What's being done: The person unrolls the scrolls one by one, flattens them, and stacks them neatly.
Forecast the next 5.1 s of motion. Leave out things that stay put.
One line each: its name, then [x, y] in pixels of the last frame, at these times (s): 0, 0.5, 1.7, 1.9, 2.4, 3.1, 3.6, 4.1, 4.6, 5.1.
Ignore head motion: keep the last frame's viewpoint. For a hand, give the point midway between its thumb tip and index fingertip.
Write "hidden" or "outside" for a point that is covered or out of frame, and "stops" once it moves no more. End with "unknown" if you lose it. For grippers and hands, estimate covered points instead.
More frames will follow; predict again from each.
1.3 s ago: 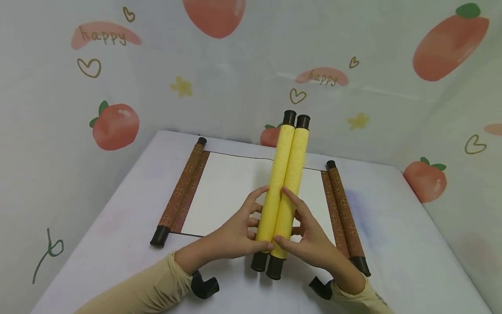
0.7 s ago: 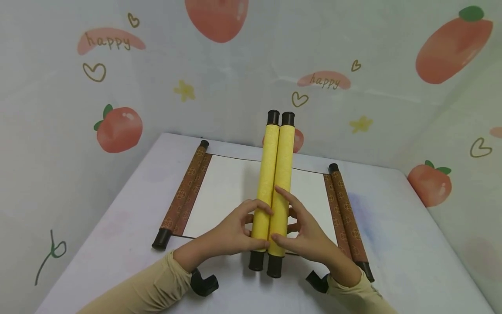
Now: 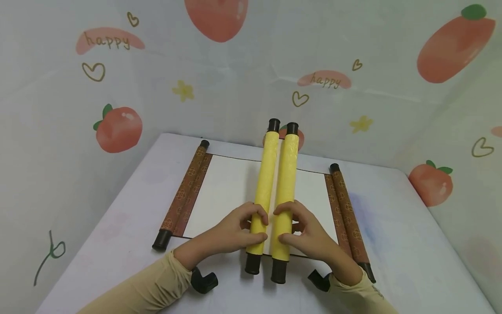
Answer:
left hand: [264, 233] [261, 233] [258, 225] [255, 224] [252, 222] [251, 218] [249, 215] [242, 209] [239, 202] [238, 200]
right hand: [275, 226] [273, 225] [280, 224] [278, 227] [282, 224] [284, 223] [287, 222] [294, 218] [297, 212] [298, 212]

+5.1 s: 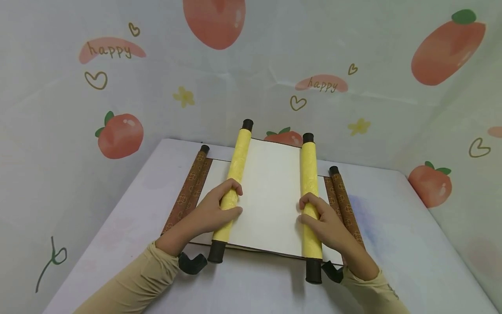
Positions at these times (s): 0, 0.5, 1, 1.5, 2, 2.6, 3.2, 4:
yellow scroll with black end caps: [272, 194] [272, 192] [272, 186] [272, 186] [271, 184] stops
left hand: [238, 203] [235, 198] [228, 187] [228, 187] [224, 184] [220, 180] [217, 180] [213, 175]
right hand: [298, 214] [303, 211] [312, 203] [311, 202] [317, 198] [326, 194] [328, 193] [333, 194]

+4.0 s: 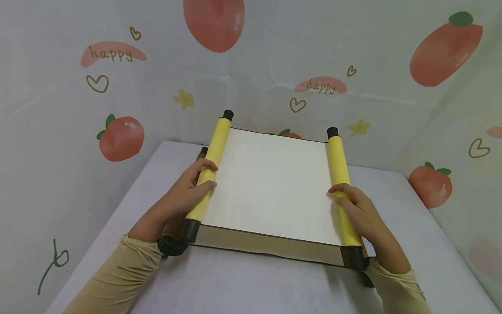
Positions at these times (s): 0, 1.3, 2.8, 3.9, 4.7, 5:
left hand: [213, 177] [208, 177] [204, 175] [202, 175] [197, 170] [196, 170]
right hand: [333, 195] [336, 197] [350, 192] [351, 192] [358, 192] [358, 195]

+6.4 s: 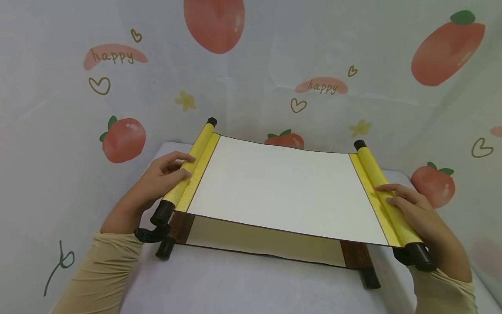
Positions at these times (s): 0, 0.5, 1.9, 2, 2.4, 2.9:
yellow scroll with black end caps: [283, 186] [285, 187] [278, 206] [278, 207] [280, 212] [278, 211]
left hand: [188, 167] [189, 168] [191, 196] [191, 198] [194, 208] [193, 210]
right hand: [381, 193] [385, 193] [362, 215] [361, 217] [362, 221] [365, 226]

